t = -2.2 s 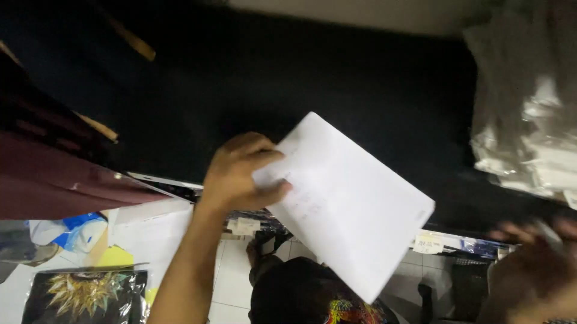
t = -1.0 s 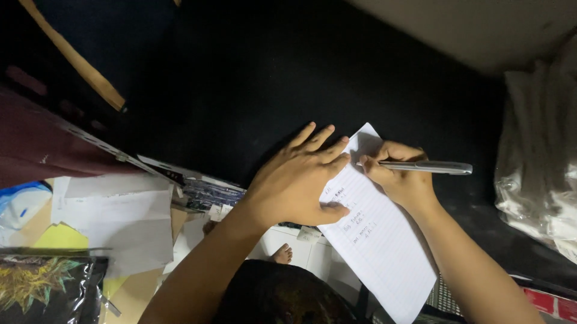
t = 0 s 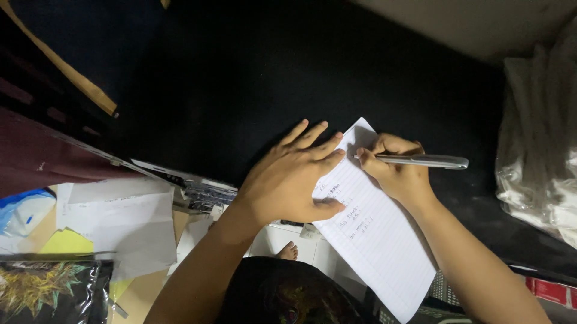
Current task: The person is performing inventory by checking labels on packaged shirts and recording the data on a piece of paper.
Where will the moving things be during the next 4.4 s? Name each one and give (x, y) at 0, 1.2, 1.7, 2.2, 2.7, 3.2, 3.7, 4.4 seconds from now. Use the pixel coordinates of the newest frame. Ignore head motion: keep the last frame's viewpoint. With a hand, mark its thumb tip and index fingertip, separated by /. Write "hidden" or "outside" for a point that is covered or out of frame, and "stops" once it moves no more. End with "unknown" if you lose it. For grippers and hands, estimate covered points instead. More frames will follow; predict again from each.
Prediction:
silver pen: (413, 160) (415, 160) (419, 164) (416, 163) (421, 162) (418, 161) (417, 161) (427, 161)
left hand: (341, 208)/(343, 152) (343, 210)/(344, 153) (342, 210)/(345, 153) (342, 208)/(344, 153) (343, 209)/(345, 154) (343, 208)/(345, 154) (344, 209)/(346, 153) (343, 210)/(355, 172)
right hand: (359, 152)/(378, 168) (363, 153)/(384, 170) (362, 159)/(383, 174) (360, 158)/(387, 173) (363, 156)/(388, 172) (363, 155)/(389, 172) (362, 153)/(388, 170) (369, 158)/(386, 173)

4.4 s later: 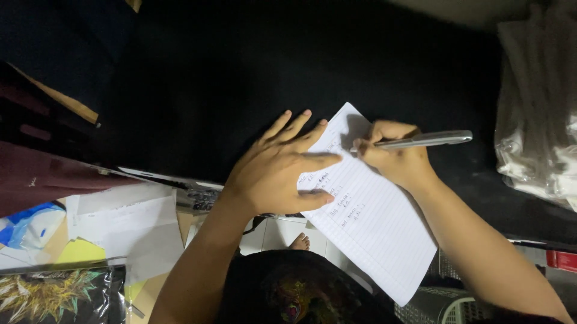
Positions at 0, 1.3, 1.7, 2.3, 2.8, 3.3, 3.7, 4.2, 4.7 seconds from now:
silver pen: (412, 141) (406, 149) (406, 147) (405, 147) (407, 145) (413, 126) (401, 130) (409, 130) (408, 132)
right hand: (354, 144)/(372, 157) (350, 149)/(373, 160) (352, 144)/(375, 158) (348, 145)/(372, 158) (352, 144)/(375, 157) (355, 127)/(375, 143) (348, 135)/(371, 148) (352, 130)/(378, 147) (353, 134)/(379, 149)

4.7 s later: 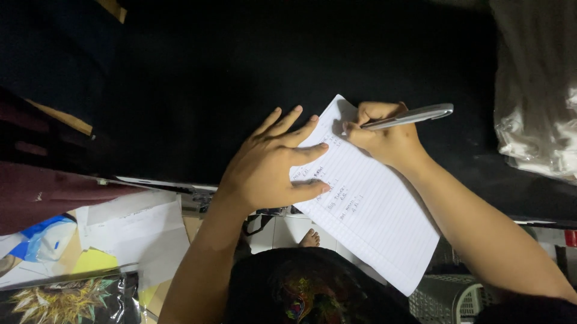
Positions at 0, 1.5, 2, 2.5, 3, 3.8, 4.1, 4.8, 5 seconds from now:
white lined notebook: (364, 195) (369, 195) (298, 185) (269, 173) (255, 170) (255, 168) (239, 156) (186, 117) (191, 127)
silver pen: (398, 119) (497, 124) (385, 240) (383, 221) (391, 200) (274, 150) (252, 144) (192, 105) (187, 129)
left hand: (325, 189)/(326, 149) (323, 183)/(310, 126) (243, 112)/(219, 73) (225, 149)/(198, 85) (168, 111)/(121, 48) (310, 258)/(338, 197) (266, 229)/(270, 165) (200, 212)/(226, 143) (263, 242)/(300, 174)
right hand: (343, 125)/(371, 139) (474, 76)/(438, 90) (340, 222)/(367, 208) (333, 195)/(348, 185) (372, 190)/(389, 154) (308, 173)/(301, 135) (300, 224)/(319, 159) (245, 213)/(262, 137) (271, 234)/(275, 156)

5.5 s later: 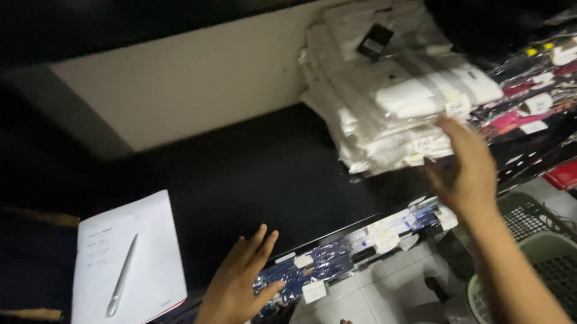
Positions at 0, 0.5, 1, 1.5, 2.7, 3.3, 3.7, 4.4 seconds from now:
packaged white striped shirt: (406, 63) (417, 68) (291, 211) (262, 195) (254, 187) stops
packaged white striped shirt: hidden hidden (402, 60) (402, 60) (384, 68) (382, 114) (381, 117) (251, 163)
left hand: (283, 285)/(273, 233) (330, 267)/(314, 212) (246, 214)/(236, 190) (201, 192)/(146, 181) (244, 240)/(220, 212) (298, 187)/(284, 167) (329, 159)/(315, 147) (205, 179)/(191, 153)
right hand: (429, 163)/(437, 124) (441, 82)/(417, 77) (276, 281)/(259, 264) (295, 285)/(277, 230) (407, 123)/(395, 102) (355, 193)/(341, 184) (420, 203)/(425, 167) (323, 148)/(323, 131)

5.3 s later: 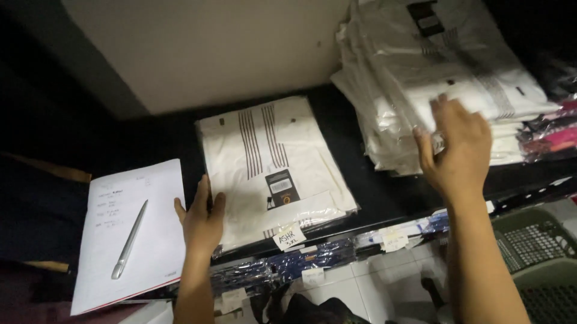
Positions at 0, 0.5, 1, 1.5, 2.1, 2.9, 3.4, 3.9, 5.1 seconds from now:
packaged white striped shirt: (451, 63) (364, 175) (355, 187) (272, 144) (261, 160) (244, 146) (244, 146) (244, 146) hidden
packaged white striped shirt: hidden (442, 65) (442, 65) (442, 65) (442, 65) (416, 91) (322, 171) (300, 180) (259, 133)
left hand: (220, 194)/(205, 175) (319, 190)/(303, 169) (309, 205)/(302, 177) (205, 144)/(195, 123) (225, 185)/(201, 161) (220, 183)/(201, 161) (254, 179)/(250, 195) (255, 181)/(229, 170) (181, 123)/(174, 119)
right hand: (418, 129)/(431, 108) (324, 316)/(310, 260) (414, 188)/(418, 209) (337, 114)/(352, 104) (324, 150)/(327, 143) (399, 149)/(402, 132) (273, 277)/(273, 238) (376, 180)/(403, 161) (349, 141)/(352, 122)

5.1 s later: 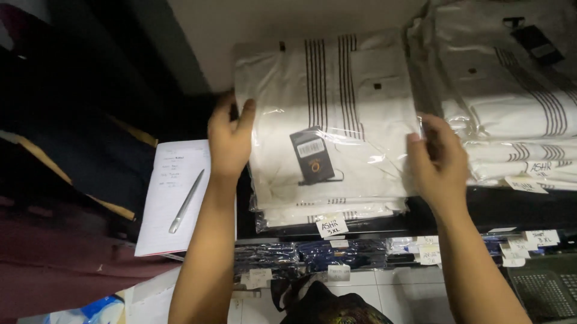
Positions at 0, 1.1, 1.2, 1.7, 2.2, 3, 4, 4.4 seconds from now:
packaged white striped shirt: (326, 117) (324, 139) (324, 139) (324, 139) (324, 139) hidden hidden hidden
packaged white striped shirt: (509, 72) (507, 67) (514, 71) (453, 146) (409, 195) (326, 133) (333, 136) (333, 136)
packaged white striped shirt: hidden hidden hidden (512, 57) (512, 57) (512, 57) (504, 89) (505, 124)
left hand: (253, 100)/(245, 96) (262, 169)/(256, 153) (257, 168)/(254, 154) (389, 227)/(394, 206) (367, 230)/(366, 210) (276, 160)/(258, 146) (346, 201)/(346, 178) (431, 256)/(439, 234)
right hand: (413, 138)/(420, 119) (461, 127)/(512, 97) (453, 135)/(480, 109) (432, 239)/(424, 218) (487, 200)/(471, 193) (385, 130)/(399, 121) (481, 142)/(473, 144) (477, 185)/(485, 173)

